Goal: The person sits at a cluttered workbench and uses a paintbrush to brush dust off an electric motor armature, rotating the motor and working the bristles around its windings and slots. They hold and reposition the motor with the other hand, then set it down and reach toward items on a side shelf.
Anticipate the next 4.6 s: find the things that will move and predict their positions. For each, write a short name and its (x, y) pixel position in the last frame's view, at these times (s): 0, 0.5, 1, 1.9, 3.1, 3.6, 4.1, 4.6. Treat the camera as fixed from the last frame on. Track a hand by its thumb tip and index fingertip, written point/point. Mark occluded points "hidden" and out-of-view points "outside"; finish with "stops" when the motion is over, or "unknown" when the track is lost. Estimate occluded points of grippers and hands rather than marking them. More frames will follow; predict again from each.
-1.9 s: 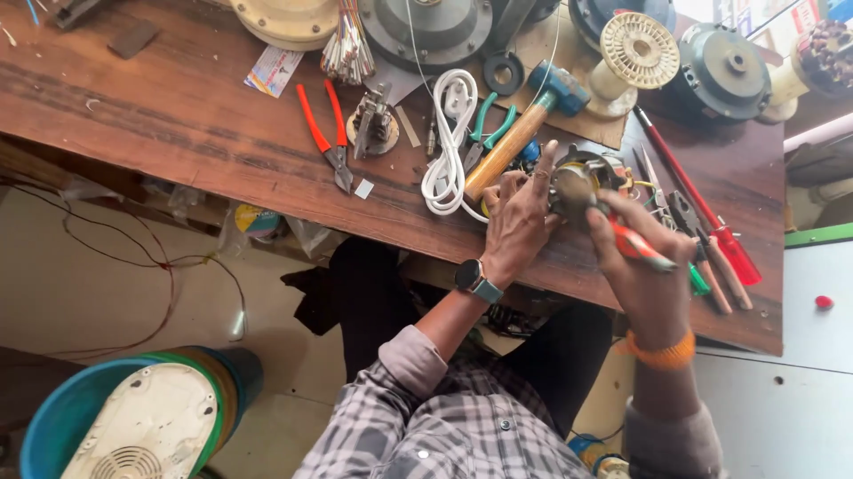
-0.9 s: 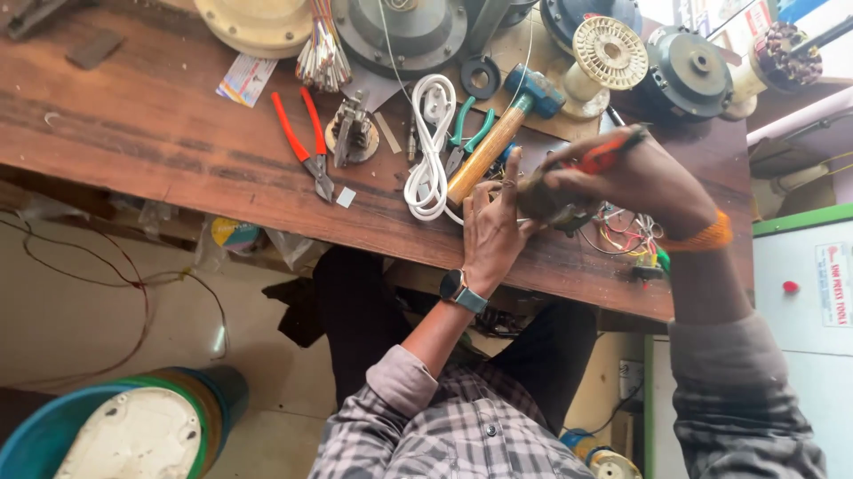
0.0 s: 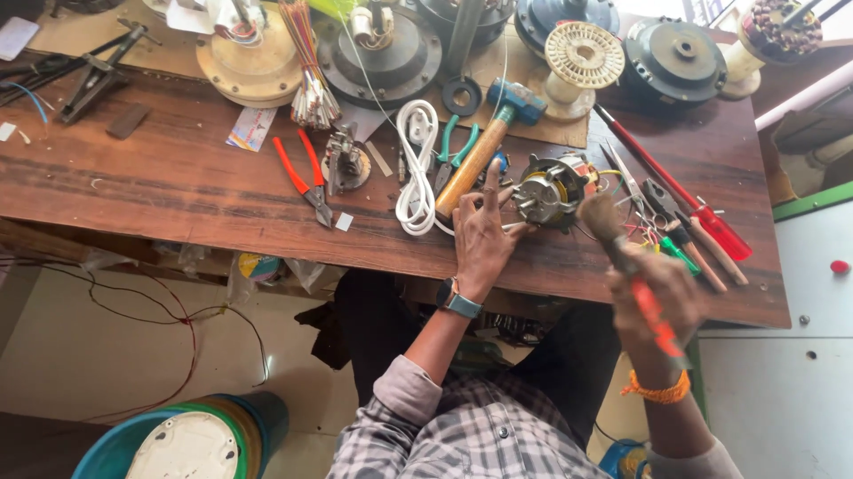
orange-handled paintbrush: (632, 277) (624, 305) (619, 317) (611, 328) (605, 207) (618, 281) (568, 273) (612, 276)
left hand: (534, 230)/(489, 159) (531, 228)/(514, 174) (522, 219)/(522, 198) (520, 215)/(518, 193) (508, 203)/(507, 192) stops
right hand: (605, 268)/(618, 247) (624, 294)/(616, 277) (616, 309)/(616, 290) (610, 318)/(610, 301) (591, 205)/(596, 183) (604, 265)/(594, 252) (556, 253)/(569, 240) (605, 272)/(628, 262)

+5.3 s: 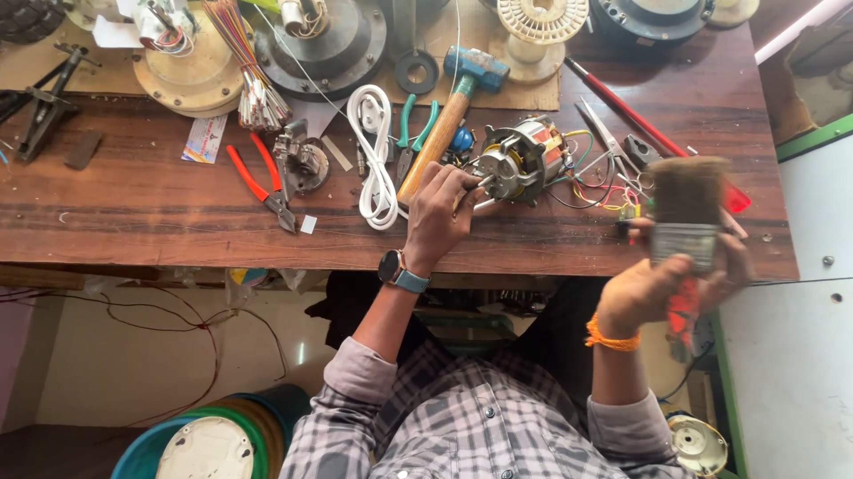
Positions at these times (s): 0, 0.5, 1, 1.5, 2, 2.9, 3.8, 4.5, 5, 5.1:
orange-handled paintbrush: (685, 250) (593, 235) (580, 273) (622, 294) (653, 284) (633, 258) (621, 263) (624, 252) (663, 224) (680, 229)
electric motor with wires: (524, 161) (517, 159) (511, 158) (520, 159) (537, 178) (572, 192) (560, 188) (558, 187) (555, 200) (559, 201)
left hand: (481, 191)/(474, 183) (477, 191)/(471, 182) (499, 169)/(468, 128) (534, 201)/(479, 114) (544, 237)/(528, 158) (535, 238)/(572, 216) (545, 252)/(545, 206) (543, 252)/(542, 202) (548, 250)/(527, 172) (548, 250)/(526, 169)
right hand: (672, 256)/(701, 242) (587, 222)/(607, 203) (565, 266)/(577, 243) (616, 288)/(625, 265) (647, 281)/(658, 251) (603, 259)/(619, 222) (597, 266)/(596, 237) (600, 245)/(597, 219) (649, 209)/(662, 182) (671, 220)/(684, 194)

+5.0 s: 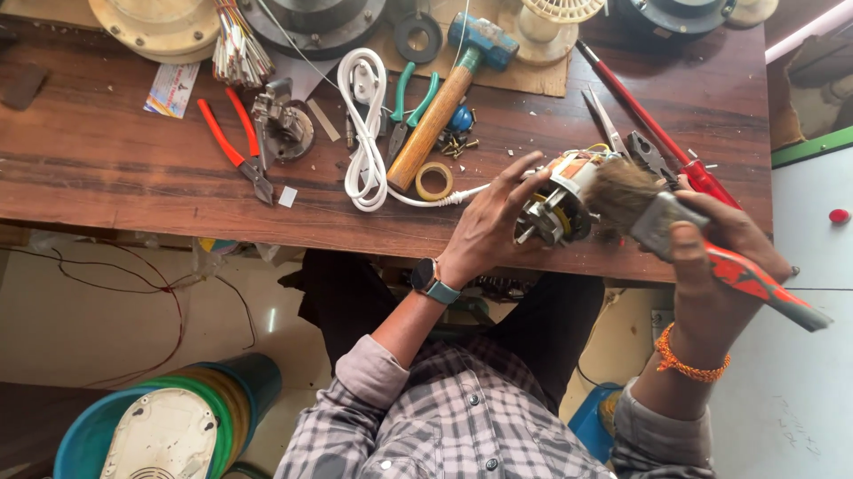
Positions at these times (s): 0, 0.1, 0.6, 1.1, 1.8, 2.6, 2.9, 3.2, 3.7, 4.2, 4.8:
orange-handled paintbrush: (688, 241) (703, 247) (706, 304) (706, 325) (717, 297) (624, 231) (592, 167) (610, 195) (627, 211) (748, 122) (743, 140)
left hand: (553, 249)/(544, 168) (552, 249)/(541, 165) (520, 213)/(509, 196) (534, 206)/(532, 203) (377, 277)/(373, 276) (545, 256)/(505, 155) (552, 248)/(500, 157) (542, 251)/(507, 165) (542, 249)/(505, 170) (536, 250)/(500, 169) (529, 254)/(500, 175)
right hand: (677, 225)/(689, 195) (698, 239)/(709, 210) (713, 300)/(708, 276) (714, 319)/(713, 303) (725, 292)/(728, 267) (603, 218)/(602, 204) (554, 166)/(567, 177) (575, 179)/(580, 202) (600, 210)/(594, 215) (725, 125)/(743, 105) (698, 145)/(714, 107)

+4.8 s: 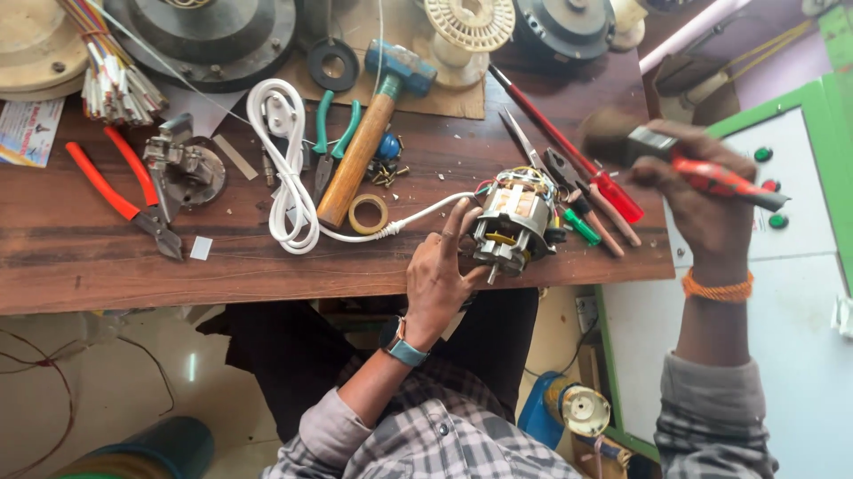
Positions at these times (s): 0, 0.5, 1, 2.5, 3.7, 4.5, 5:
orange-handled paintbrush: (673, 157) (594, 182) (664, 192) (588, 332) (650, 279) (553, 197) (571, 213)
electric motor with wires: (513, 222) (515, 221) (508, 221) (504, 205) (448, 151) stops
left hand: (489, 273)/(457, 201) (489, 272)/(456, 201) (483, 272)/(453, 200) (507, 253)/(515, 182) (446, 114)/(420, 107) stops
right hand: (637, 163)/(644, 128) (575, 193)/(562, 172) (638, 187)/(654, 165) (576, 326)/(575, 304) (652, 271)/(647, 249) (559, 182)/(555, 175) (566, 199)/(558, 188)

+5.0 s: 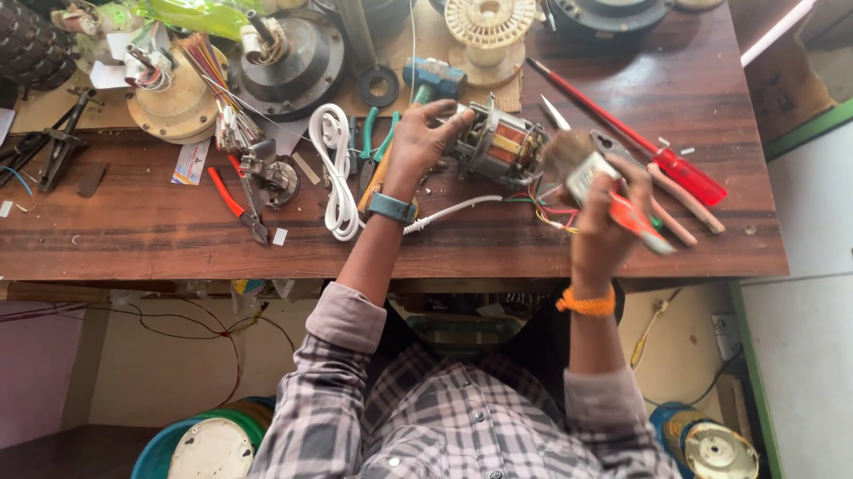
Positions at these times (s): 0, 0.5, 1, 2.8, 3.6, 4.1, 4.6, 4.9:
orange-handled paintbrush: (602, 190) (596, 202) (801, 298) hidden hidden (773, 358) (777, 342) (704, 272)
electric motor with wires: (497, 145) (494, 147) (503, 147) (512, 145) (523, 161) (515, 145) (516, 150) (508, 147)
left hand: (472, 113)/(456, 101) (469, 115)/(452, 101) (502, 203)/(533, 147) (507, 166)/(516, 111) (501, 176)/(540, 134) (513, 182)/(497, 115) (527, 198)/(506, 111) (514, 194)/(492, 109)
right hand: (592, 175)/(589, 165) (616, 184)/(596, 173) (840, 306)/(812, 279) unknown

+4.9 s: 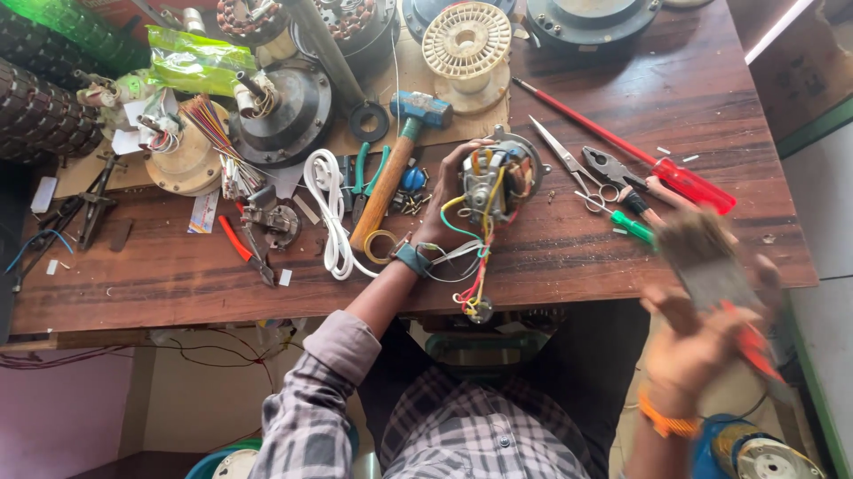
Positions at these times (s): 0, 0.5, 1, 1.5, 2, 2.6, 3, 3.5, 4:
orange-handled paintbrush: (725, 299) (567, 134) (536, 123) (501, 129) (539, 116) (665, 304) (629, 289) (591, 250) (625, 257)
electric motor with wires: (498, 178) (495, 183) (493, 192) (486, 209) (511, 203) (510, 205) (498, 211) stops
left hand: (511, 224)/(476, 143) (496, 227)/(473, 153) (478, 240)/(470, 157) (475, 235)/(510, 192) (487, 242)/(538, 202) (527, 221)/(534, 182) (509, 229)/(520, 181) (507, 206)/(511, 186) (509, 191)/(511, 181)
right hand: (750, 322)/(755, 273) (579, 112)/(571, 89) (534, 97)/(527, 84) (486, 105)/(483, 91) (546, 66)/(526, 68) (674, 295)/(663, 269) (632, 280)/(623, 259) (619, 243)/(595, 229) (635, 253)/(629, 227)

